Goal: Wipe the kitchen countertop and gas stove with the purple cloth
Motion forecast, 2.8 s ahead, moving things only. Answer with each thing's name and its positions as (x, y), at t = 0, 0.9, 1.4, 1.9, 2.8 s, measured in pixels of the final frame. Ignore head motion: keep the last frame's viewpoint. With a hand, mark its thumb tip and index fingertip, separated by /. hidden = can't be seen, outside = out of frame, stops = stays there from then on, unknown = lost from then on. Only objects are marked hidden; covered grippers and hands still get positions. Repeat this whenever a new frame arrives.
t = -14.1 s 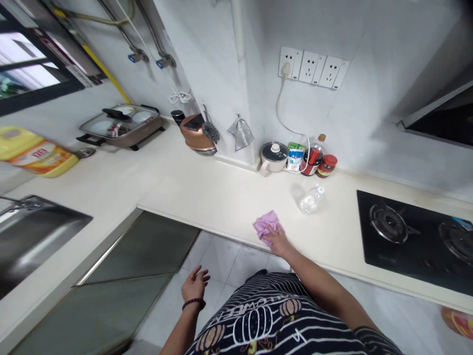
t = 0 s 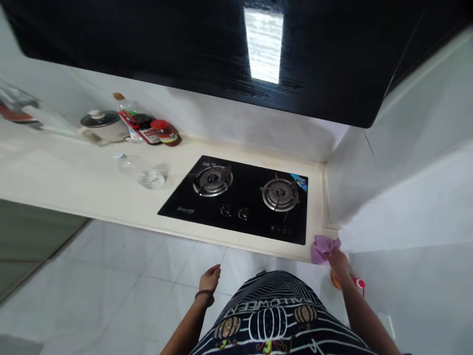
purple cloth: hidden (306, 237) (291, 226) (298, 224) (304, 236)
left hand: (220, 269)/(220, 267) (312, 223)/(302, 225) (273, 213)/(268, 223) (295, 227)/(282, 210) (292, 232)/(290, 224)

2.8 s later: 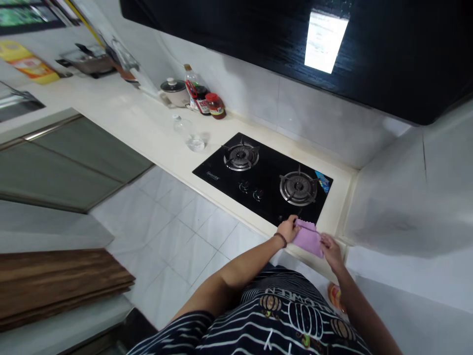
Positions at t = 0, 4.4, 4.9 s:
left hand: (297, 230)/(298, 221) (229, 300)/(226, 297) (225, 296)/(226, 292)

